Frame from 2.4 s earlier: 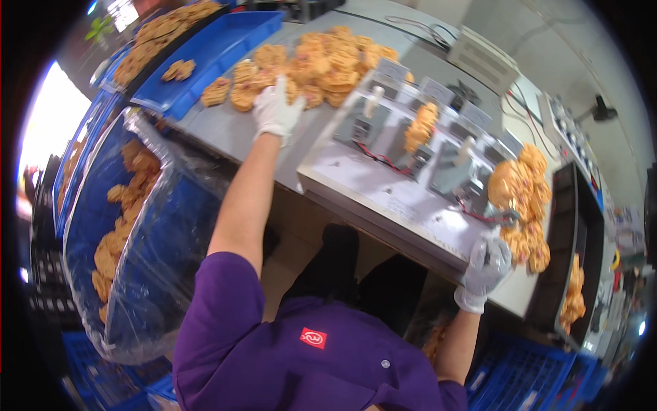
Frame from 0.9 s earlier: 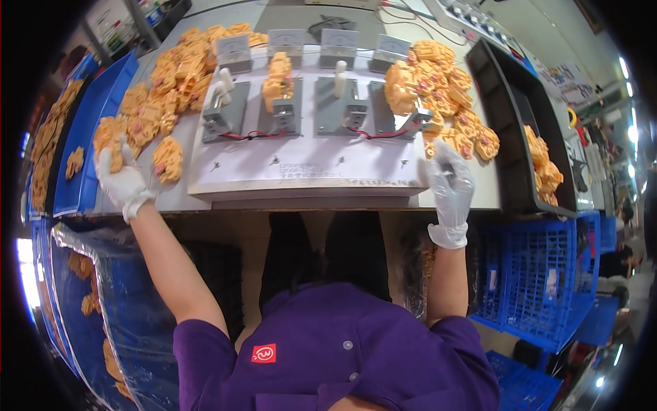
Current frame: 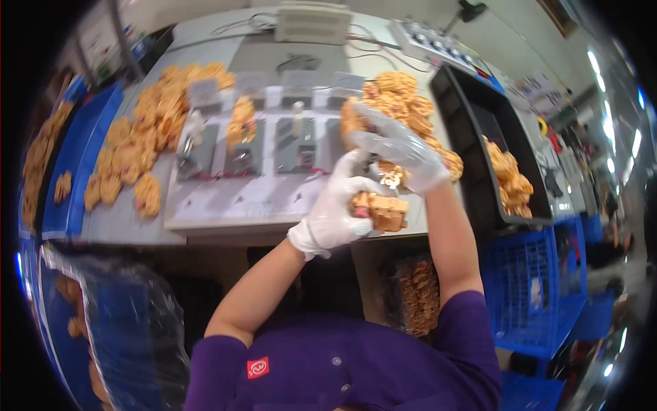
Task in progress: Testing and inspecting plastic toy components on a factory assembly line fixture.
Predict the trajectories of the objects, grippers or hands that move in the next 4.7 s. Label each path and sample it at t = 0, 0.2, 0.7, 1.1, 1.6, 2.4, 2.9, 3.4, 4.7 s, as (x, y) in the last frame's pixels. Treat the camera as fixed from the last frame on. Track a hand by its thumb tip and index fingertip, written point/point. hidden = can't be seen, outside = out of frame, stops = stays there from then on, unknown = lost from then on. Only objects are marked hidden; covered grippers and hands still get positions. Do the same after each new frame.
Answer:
orange plastic toy gearbox: (380, 211) (362, 212) (336, 183) (348, 90) (367, 113) (354, 123) stops
orange plastic toy gearbox: (353, 122) (353, 110) (462, 123) (499, 132) stops
orange plastic toy gearbox: (148, 195) (148, 195) (148, 195) (148, 195) (148, 195) (148, 195) (148, 195) (148, 195) (212, 219)
left hand: (371, 221)/(384, 193) (357, 221)/(372, 193) (328, 190)/(321, 158) (356, 85)/(343, 64) (388, 134)/(370, 102) (251, 184)/(259, 151) (365, 160)/(348, 126) (168, 175)/(171, 153) (220, 225)/(213, 177)
right hand: (364, 156)/(351, 112) (350, 120)/(349, 100) (496, 120)/(506, 122) (353, 170)/(375, 137) (353, 178)/(369, 156) (392, 181)/(393, 164) (369, 187)/(369, 177) (378, 185)/(378, 171) (240, 214)/(238, 180)

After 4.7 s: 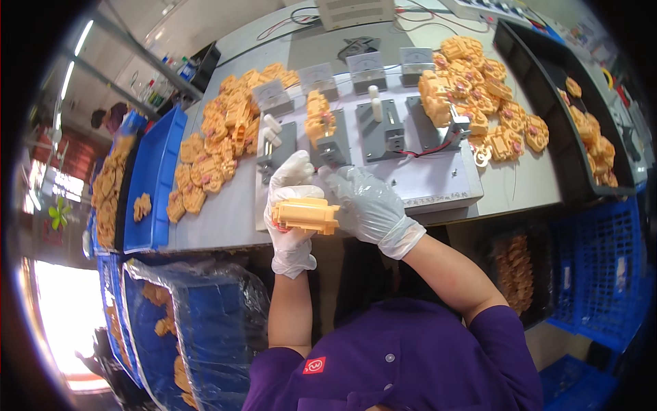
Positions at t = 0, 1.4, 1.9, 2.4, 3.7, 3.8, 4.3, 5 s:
orange plastic toy gearbox: (319, 116) (318, 99) (544, 59) hidden hidden hidden hidden hidden
orange plastic toy gearbox: (305, 216) (323, 210) (315, 223) (292, 107) (317, 118) stops
orange plastic toy gearbox: hidden hidden hidden hidden hidden hidden (226, 146) (182, 191)
left hand: (313, 222)/(300, 174) (311, 217)/(327, 167) (322, 231)/(307, 172) (265, 100)/(267, 80) (309, 172)/(300, 149) (317, 176)/(307, 158) (237, 146)/(215, 140) (167, 211)/(169, 181)
right hand: (333, 206)/(327, 173) (310, 143)/(316, 129) (542, 50)/(545, 51) (365, 177)/(351, 121) (373, 187)/(366, 161) (423, 169)/(425, 142) (450, 163)/(454, 162) (508, 171)/(486, 149)

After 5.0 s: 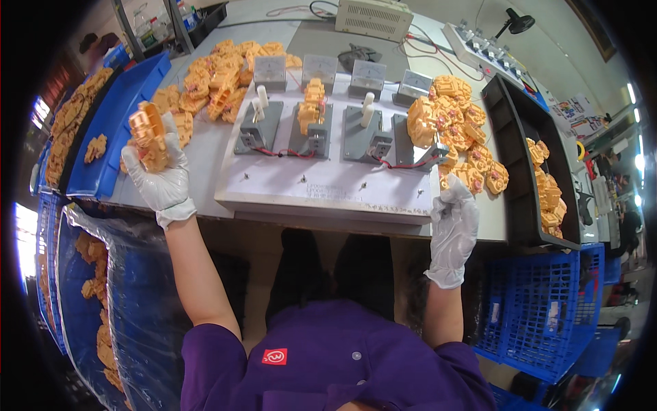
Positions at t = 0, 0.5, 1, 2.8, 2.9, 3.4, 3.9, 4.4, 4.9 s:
orange plastic toy gearbox: (422, 122) (422, 122) (422, 122) (422, 122) (422, 122) (422, 122) (422, 117) (439, 84) hidden
orange plastic toy gearbox: (150, 137) (394, 218) (417, 266) (424, 218) (439, 219) (443, 208) (436, 211) (432, 216) (429, 202)
left hand: (129, 155)/(140, 123) (378, 220)/(403, 187) (413, 274)/(427, 247) (421, 235)/(429, 204) (434, 238)/(444, 207) (442, 225)/(451, 198) (430, 226)/(441, 199) (424, 231)/(435, 204) (424, 205)/(422, 166)
right hand: (471, 200)/(455, 177) (487, 217)/(426, 180) (423, 228)/(387, 208) (424, 204)/(434, 182) (435, 203)/(437, 186) (459, 152)/(457, 135) (418, 123)/(428, 89) (434, 99)/(445, 68) (542, 132)/(550, 132)

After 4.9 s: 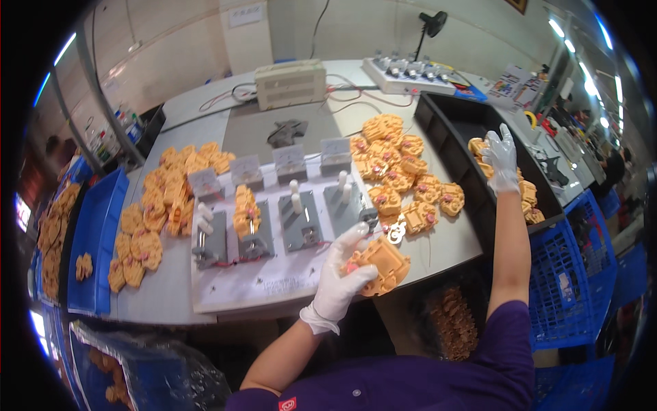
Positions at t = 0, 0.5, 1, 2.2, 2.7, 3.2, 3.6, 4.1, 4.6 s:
orange plastic toy gearbox: (377, 266) (337, 159) (356, 173) (352, 188) stops
orange plastic toy gearbox: hidden hidden hidden (148, 252) (148, 252) (148, 252) (153, 243) (177, 247) (143, 307)
orange plastic toy gearbox: hidden hidden hidden hidden hidden (138, 242) (138, 242) (165, 236) (161, 244)
left hand: (373, 270)/(365, 231) (344, 153)/(327, 131) (382, 188)/(359, 167) (366, 228)/(348, 182) (353, 303)/(367, 286) (191, 257)/(185, 244) (179, 251)/(162, 240) (184, 256)/(164, 268) (147, 312)/(148, 267)
right hand: (485, 134)/(496, 128) (359, 235)/(366, 218) (364, 234)/(372, 219) (373, 254)/(371, 249) (357, 267)/(355, 252) (276, 278)/(271, 267) (270, 276)/(264, 256) (271, 284)/(259, 274) (273, 316)/(267, 302)

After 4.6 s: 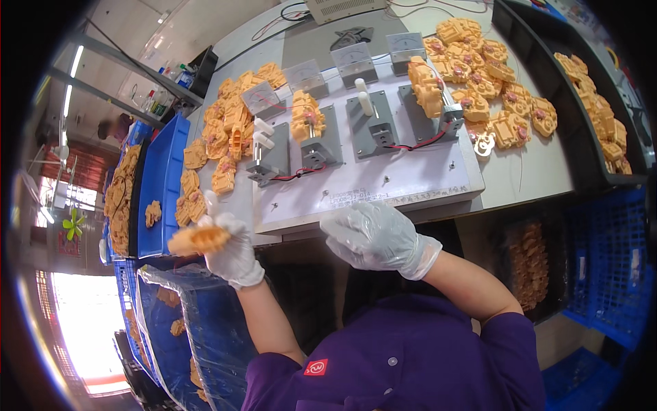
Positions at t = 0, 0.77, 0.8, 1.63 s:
orange plastic toy gearbox: (199, 240) (326, 204) (317, 207) (259, 171)
left hand: (201, 244)/(203, 200) (271, 201)/(285, 179) (271, 199)/(287, 178) (236, 178)/(240, 140)
right hand: (336, 237)/(328, 221) (313, 146)/(311, 123) (308, 148)/(310, 128) (570, 37)/(570, 27)

